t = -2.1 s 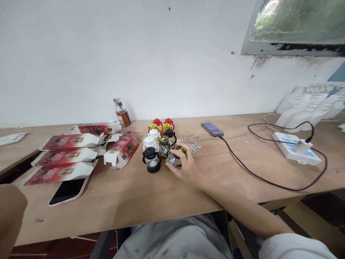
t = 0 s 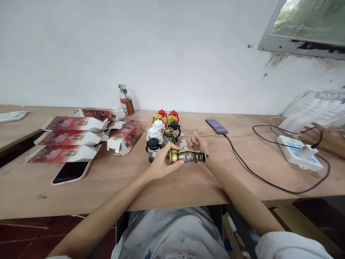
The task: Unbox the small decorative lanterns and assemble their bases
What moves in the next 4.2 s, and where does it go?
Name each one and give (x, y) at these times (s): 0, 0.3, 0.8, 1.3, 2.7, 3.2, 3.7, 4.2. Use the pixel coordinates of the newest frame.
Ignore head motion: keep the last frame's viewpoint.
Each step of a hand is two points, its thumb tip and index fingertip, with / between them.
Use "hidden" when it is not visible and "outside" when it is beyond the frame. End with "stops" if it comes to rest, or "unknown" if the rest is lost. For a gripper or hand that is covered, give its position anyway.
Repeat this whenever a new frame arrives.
antique brass mini lantern: (186, 156) (184, 152) (180, 149) (182, 150) (181, 151) (180, 147) (186, 155) (178, 158)
left hand: (183, 160)/(180, 152) (181, 156)/(177, 149) (179, 153)/(174, 147) (181, 156)/(176, 149) (178, 151)/(172, 150) (179, 151)/(172, 148) (184, 161)/(178, 150) (182, 160)/(184, 147)
right hand: (196, 131)/(197, 145) (196, 130)/(192, 136) (193, 137)/(187, 135) (199, 140)/(189, 141) (199, 141)/(192, 141) (198, 134)/(192, 144) (220, 128)/(214, 136) (211, 127)/(207, 129)

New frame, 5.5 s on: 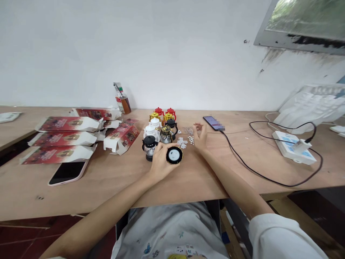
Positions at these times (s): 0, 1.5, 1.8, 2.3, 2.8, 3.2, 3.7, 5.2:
left hand: (177, 158)/(178, 146) (182, 162)/(180, 149) (183, 163)/(180, 148) (182, 163)/(179, 148) (181, 164)/(180, 149) (181, 162)/(180, 148) (176, 158)/(178, 147) (179, 165)/(178, 148)
right hand: (195, 127)/(195, 125) (184, 128)/(183, 125) (191, 134)/(188, 134) (182, 162)/(182, 159) (180, 159)/(181, 156) (182, 159)/(180, 160) (179, 159)/(177, 161) (174, 159)/(175, 159)

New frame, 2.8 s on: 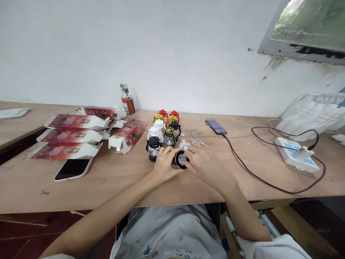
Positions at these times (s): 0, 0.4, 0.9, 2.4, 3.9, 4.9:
antique brass mini lantern: (181, 160) (179, 159) (177, 158) (174, 158) (171, 178) (172, 173)
left hand: (184, 166)/(183, 150) (184, 163)/(183, 150) (179, 159)/(182, 149) (183, 166)/(182, 149) (177, 176)/(183, 170) (176, 167)/(186, 163)
right hand: (184, 161)/(184, 158) (185, 160)/(184, 162) (182, 160)/(180, 162) (179, 159)/(179, 160) (172, 157)/(173, 164) (186, 134)/(187, 147)

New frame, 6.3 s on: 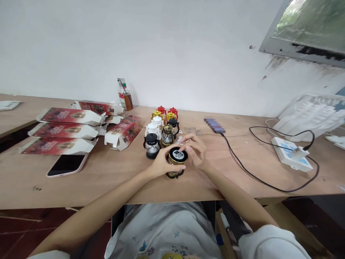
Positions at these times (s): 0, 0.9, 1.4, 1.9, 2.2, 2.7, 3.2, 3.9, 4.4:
antique brass mini lantern: (176, 160) (173, 174) (172, 174) (168, 172) (171, 166) (178, 159) (181, 162) (174, 158) (169, 150)
left hand: (185, 168)/(184, 149) (181, 176)/(186, 167) (180, 172)/(184, 168) (174, 157)/(183, 162) (177, 147)/(183, 156) (176, 145)/(184, 163) (175, 149)/(185, 154) (174, 142)/(185, 154) (167, 146)/(176, 152)
right hand: (188, 147)/(180, 151) (185, 154)/(181, 166) (181, 152)/(181, 163) (180, 155)/(178, 156) (175, 143)/(176, 148) (178, 144)/(176, 150) (209, 131)/(211, 133) (211, 130)/(206, 129) (185, 141)/(183, 136)

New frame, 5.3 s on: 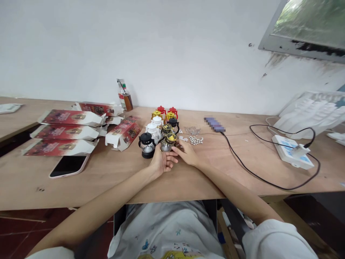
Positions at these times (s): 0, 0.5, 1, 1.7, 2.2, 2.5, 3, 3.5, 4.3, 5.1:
antique brass mini lantern: (168, 145) (165, 145) (167, 140) (169, 134) stops
black mini lantern: (147, 145) (147, 145) (150, 144) (153, 136) (150, 140) (150, 140) (150, 140) (150, 140) (154, 139) (142, 144)
left hand: (162, 144)/(177, 154) (147, 157)/(136, 138) (157, 149)/(147, 128) (161, 138)/(151, 124) (133, 118)/(138, 114) (152, 116)/(149, 113) (157, 113)/(153, 110) (142, 145)/(145, 136) (152, 146)/(151, 134) (149, 145)/(143, 132)
right hand: (173, 147)/(172, 146) (164, 156)/(180, 128) unknown

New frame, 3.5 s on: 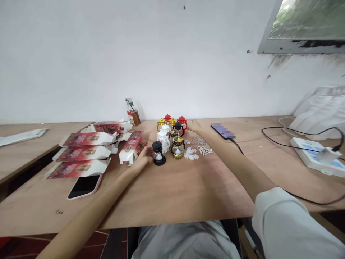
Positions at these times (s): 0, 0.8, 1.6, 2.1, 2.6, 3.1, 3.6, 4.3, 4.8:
black mini lantern: (158, 153) (163, 152) (152, 160) (173, 175) (180, 164) (184, 168) (182, 171) (181, 170) (183, 176)
left hand: (151, 159)/(154, 149) (162, 160)/(160, 148) (159, 161)/(152, 148) (176, 178)/(178, 165) (183, 171)/(182, 156) (183, 175)/(182, 161) (187, 174)/(186, 163) (185, 175)/(183, 163) (187, 181)/(186, 168)

